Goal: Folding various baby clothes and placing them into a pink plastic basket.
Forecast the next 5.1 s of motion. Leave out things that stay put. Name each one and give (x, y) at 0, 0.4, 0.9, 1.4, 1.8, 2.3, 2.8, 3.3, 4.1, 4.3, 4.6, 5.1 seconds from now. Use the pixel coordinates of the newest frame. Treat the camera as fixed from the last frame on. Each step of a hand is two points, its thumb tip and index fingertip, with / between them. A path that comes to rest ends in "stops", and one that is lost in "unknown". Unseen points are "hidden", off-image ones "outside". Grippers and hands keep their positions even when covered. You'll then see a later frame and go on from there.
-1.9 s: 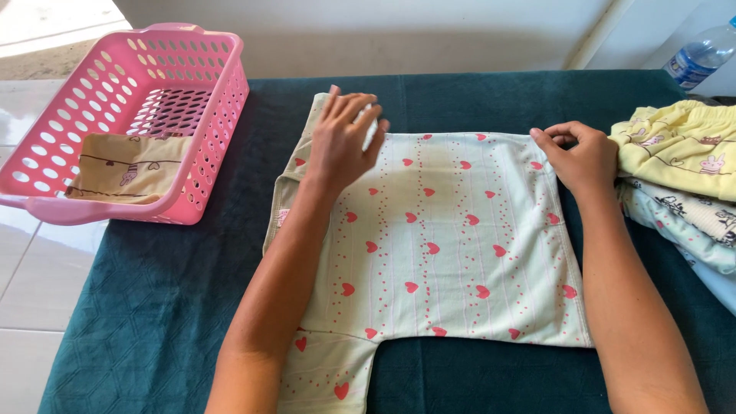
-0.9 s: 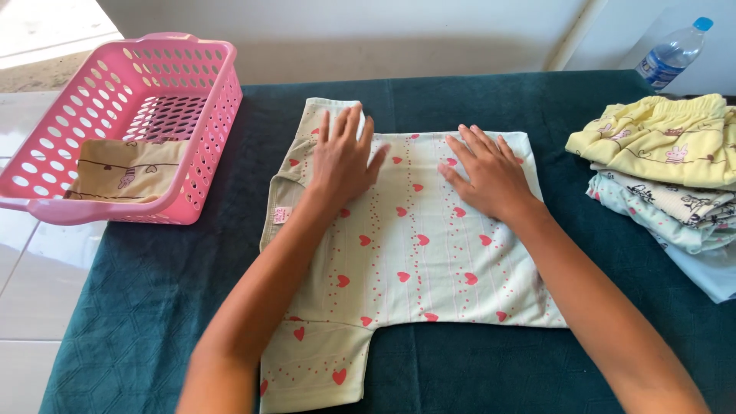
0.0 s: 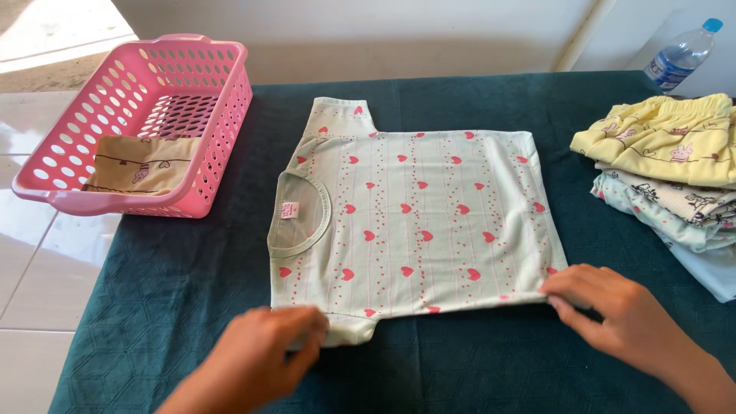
pale green baby shirt with red hearts: (408, 224) (417, 209) (415, 200) stops
left hand: (320, 339)/(323, 325) (339, 200)/(338, 202) (339, 176)/(339, 176) (337, 174)/(336, 174) (352, 178)/(352, 165) (374, 278)/(371, 263) (369, 273)/(372, 263) (365, 269)/(370, 261) (330, 276)/(337, 265) (371, 289)/(380, 259) (421, 303)/(423, 249) (332, 291)/(325, 238)
right hand: (550, 310)/(540, 288) (537, 243)/(526, 241) (526, 219)/(524, 210) (516, 210)/(519, 195) (531, 207)/(543, 186) (554, 255)/(565, 251) (559, 263)/(566, 261) (576, 258)/(578, 256) (542, 277)/(538, 261) (503, 294)/(494, 256) (445, 301)/(438, 245) (524, 289)/(527, 237)

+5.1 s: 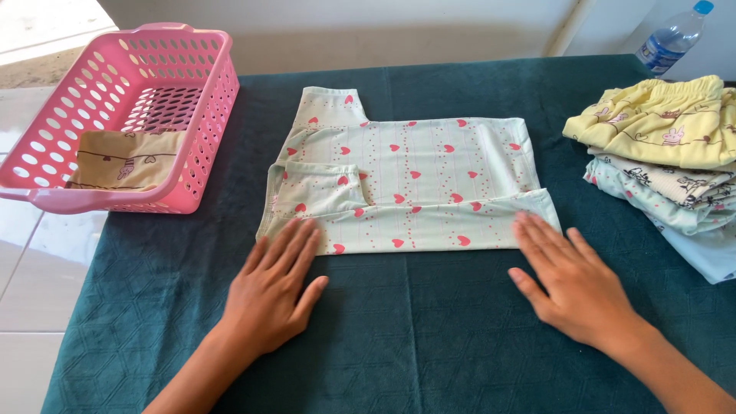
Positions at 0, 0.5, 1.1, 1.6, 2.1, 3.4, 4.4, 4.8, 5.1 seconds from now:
pale green baby shirt with red hearts: (403, 186) (399, 183) (400, 186) (402, 187) (406, 185) (408, 202) stops
left hand: (323, 282)/(315, 229) (406, 292)/(413, 235) (326, 248)/(321, 202) (336, 209)/(322, 163) (350, 110)/(346, 71) (346, 191)/(342, 184) (338, 164)/(342, 154) (336, 164)/(341, 155) (346, 171)/(345, 152)
right hand: (515, 276)/(517, 224) (438, 273)/(420, 225) (485, 259)/(486, 210) (523, 206)/(537, 168) (488, 134)/(486, 102) (498, 183)/(493, 170) (524, 151)/(526, 147) (528, 158)/(529, 159) (496, 144)/(491, 132)

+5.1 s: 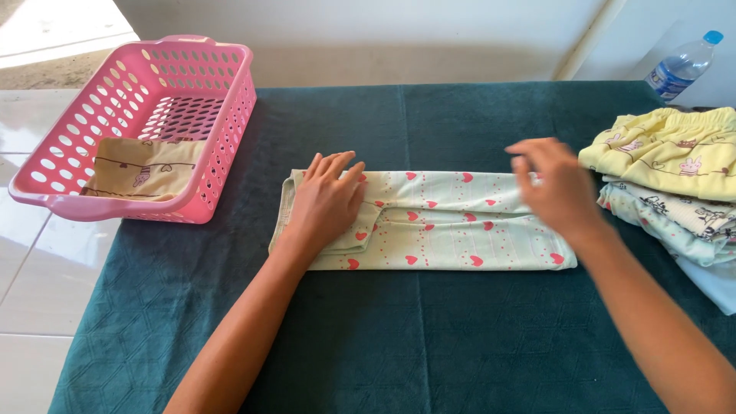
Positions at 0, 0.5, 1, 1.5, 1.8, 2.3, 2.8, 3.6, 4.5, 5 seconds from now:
left hand: (365, 185)/(364, 167) (379, 208)/(374, 174) (376, 205)/(369, 176) (367, 208)/(359, 174) (368, 208)/(360, 175) (366, 209)/(357, 175) (366, 210)/(358, 176) (384, 218)/(376, 183) stops
right hand: (515, 165)/(510, 152) (468, 212)/(467, 176) (499, 207)/(502, 172) (460, 215)/(459, 180) (504, 211)/(511, 175) (433, 216)/(433, 177) (507, 220)/(515, 183) (443, 218)/(448, 179) (534, 197)/(561, 201) (539, 175)/(555, 150)

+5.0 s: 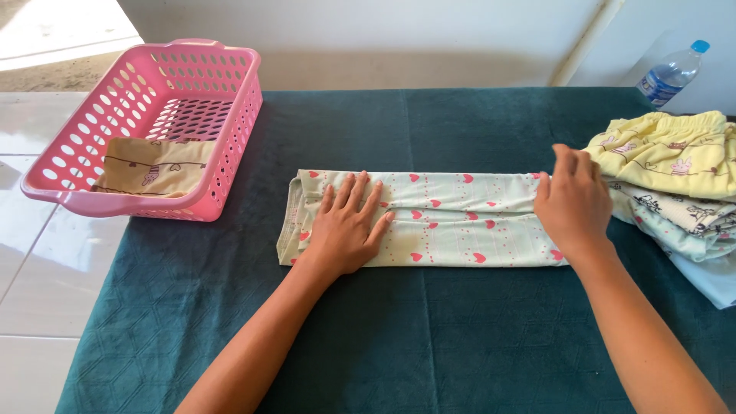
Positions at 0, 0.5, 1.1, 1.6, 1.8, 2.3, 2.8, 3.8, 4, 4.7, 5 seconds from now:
pale green baby shirt with red hearts: (425, 219) (425, 218) (427, 219) (416, 221) (396, 222) (378, 221) (382, 219) (458, 218) (460, 219) (451, 214) (447, 198)
left hand: (389, 217)/(379, 184) (365, 204)/(351, 171) (353, 200)/(338, 168) (352, 199)/(336, 168) (352, 200)/(336, 169) (351, 199)/(334, 169) (350, 197)/(334, 167) (407, 157)/(397, 127) (463, 118)/(454, 83) (438, 173)/(416, 165) (425, 158)/(415, 146)
right hand: (538, 177)/(554, 153) (463, 217)/(464, 182) (529, 200)/(557, 207) (525, 180)/(544, 178) (463, 165)/(481, 161) (428, 201)/(431, 177) (398, 226)/(395, 188) (527, 160)/(524, 142) (533, 157)/(527, 145) (442, 202)/(472, 188) (462, 190)/(482, 162)

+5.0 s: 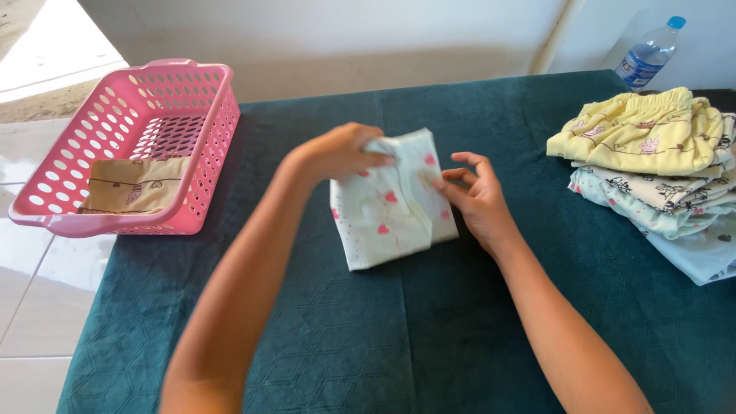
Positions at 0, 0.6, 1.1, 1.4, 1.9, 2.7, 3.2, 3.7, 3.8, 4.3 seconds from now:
pale green baby shirt with red hearts: (392, 200) (130, 192) (118, 189) stops
yellow baby pants with bunny print: (636, 131) (636, 131) (636, 131) (636, 131) (542, 130) (421, 195) (427, 195) (428, 241) (427, 240) (456, 252)
left hand: (390, 160)/(382, 149) (103, 180)/(83, 188) (206, 167)/(187, 153) (334, 261)/(325, 226) (457, 204)/(439, 150) (360, 211)/(338, 206) (335, 222)/(346, 197) (327, 279)/(324, 252) (316, 281)/(317, 257) (297, 321)/(303, 292)
right hand: (427, 190)/(449, 160) (448, 175)/(450, 161) (463, 179)/(469, 170) (655, 125)/(697, 94) (557, 98)/(558, 88) (454, 209)/(453, 194) (468, 209)/(468, 182) (498, 257)/(498, 248) (472, 282)/(481, 254) (542, 206)/(542, 199)

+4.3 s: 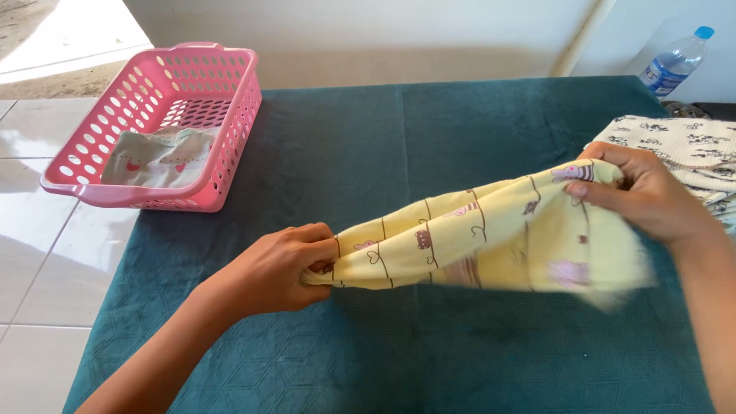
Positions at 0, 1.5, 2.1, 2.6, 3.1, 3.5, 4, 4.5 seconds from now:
yellow baby pants with bunny print: (483, 236) (431, 218) (429, 214) (415, 224) (413, 224) (420, 228) (425, 225) (434, 228)
left hand: (327, 291)/(334, 265) (291, 158)/(278, 163) (295, 241)/(288, 242) (264, 265)/(257, 258) (317, 318)/(327, 306) (321, 339)/(323, 330) (391, 263)/(394, 254) (422, 309)/(421, 230)
right hand: (570, 197)/(570, 191) (514, 115)/(527, 85) (577, 220)/(598, 217) (590, 245)/(605, 235) (567, 342)/(568, 311) (572, 354)/(569, 337) (541, 299)/(546, 275) (523, 292)/(530, 237)

